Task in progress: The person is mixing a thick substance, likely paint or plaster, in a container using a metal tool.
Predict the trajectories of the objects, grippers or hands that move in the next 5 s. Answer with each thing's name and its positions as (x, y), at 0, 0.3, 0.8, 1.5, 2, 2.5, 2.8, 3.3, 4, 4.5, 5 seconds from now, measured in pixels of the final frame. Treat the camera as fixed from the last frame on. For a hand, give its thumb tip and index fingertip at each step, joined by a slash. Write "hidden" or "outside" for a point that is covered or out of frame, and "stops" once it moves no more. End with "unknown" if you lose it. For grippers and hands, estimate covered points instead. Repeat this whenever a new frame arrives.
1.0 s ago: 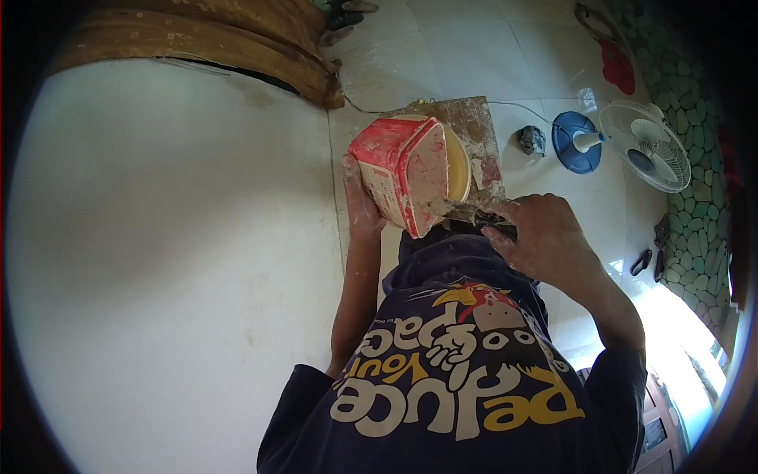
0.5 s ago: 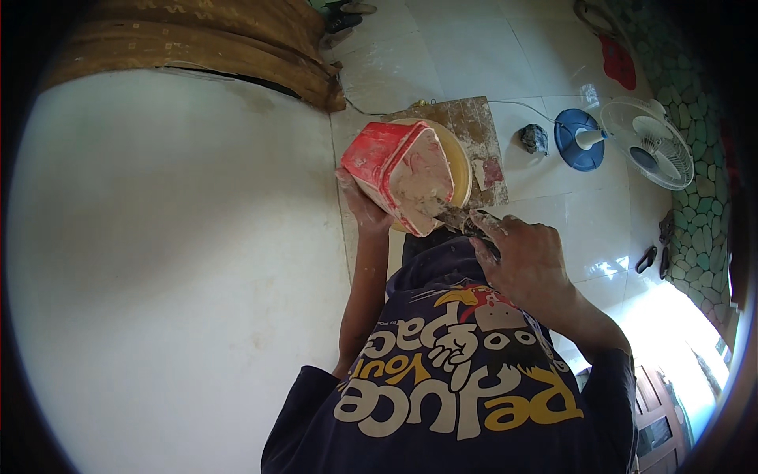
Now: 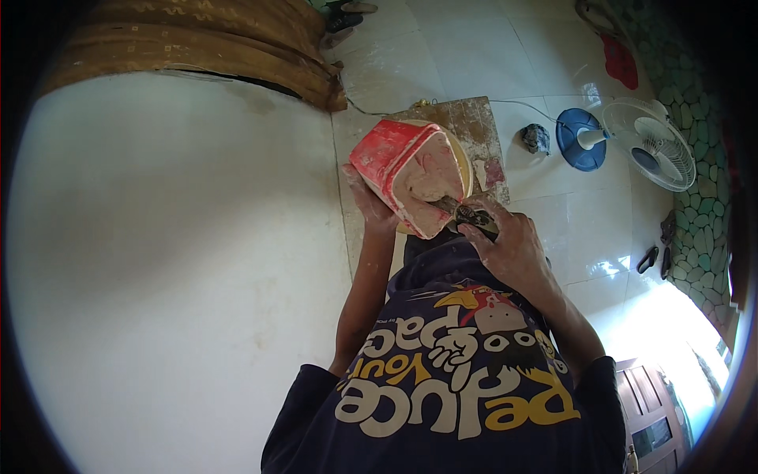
red plastic tub of plaster: (409, 175) (404, 177) (402, 174) (397, 170) (412, 180) (400, 174) (402, 175) (391, 172) (389, 174) (388, 162) (386, 168)
metal putty knife with black handle: (459, 211) (457, 203) (465, 194) (459, 214) (458, 213) (445, 204) (455, 193) (437, 190) (430, 211) (402, 195) (395, 163)
left hand: (337, 171)/(377, 142) (340, 172)/(374, 141) (338, 159)/(374, 139) (329, 153)/(374, 129) (346, 161)/(391, 136) (336, 168)/(376, 137) (333, 169)/(374, 139) (321, 166)/(364, 135) (322, 169)/(357, 139) (331, 169)/(361, 139) (343, 170)/(368, 141)
right hand: (469, 228)/(474, 204) (480, 215)/(470, 206) (479, 217)/(479, 194) (475, 236)/(479, 207) (469, 231)/(473, 203) (457, 222)/(462, 195) (466, 213)/(467, 188) (449, 216)/(455, 191) (446, 232)/(450, 209) (419, 222)/(426, 198) (413, 189)/(423, 173)

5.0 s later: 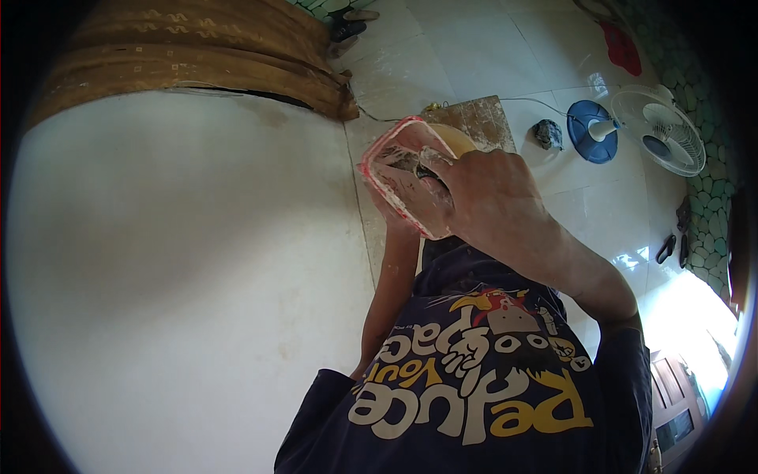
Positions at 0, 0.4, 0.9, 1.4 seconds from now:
right hand: (436, 193)/(445, 176) (439, 205)/(447, 191) (434, 207)/(436, 184) (433, 196)/(433, 166)

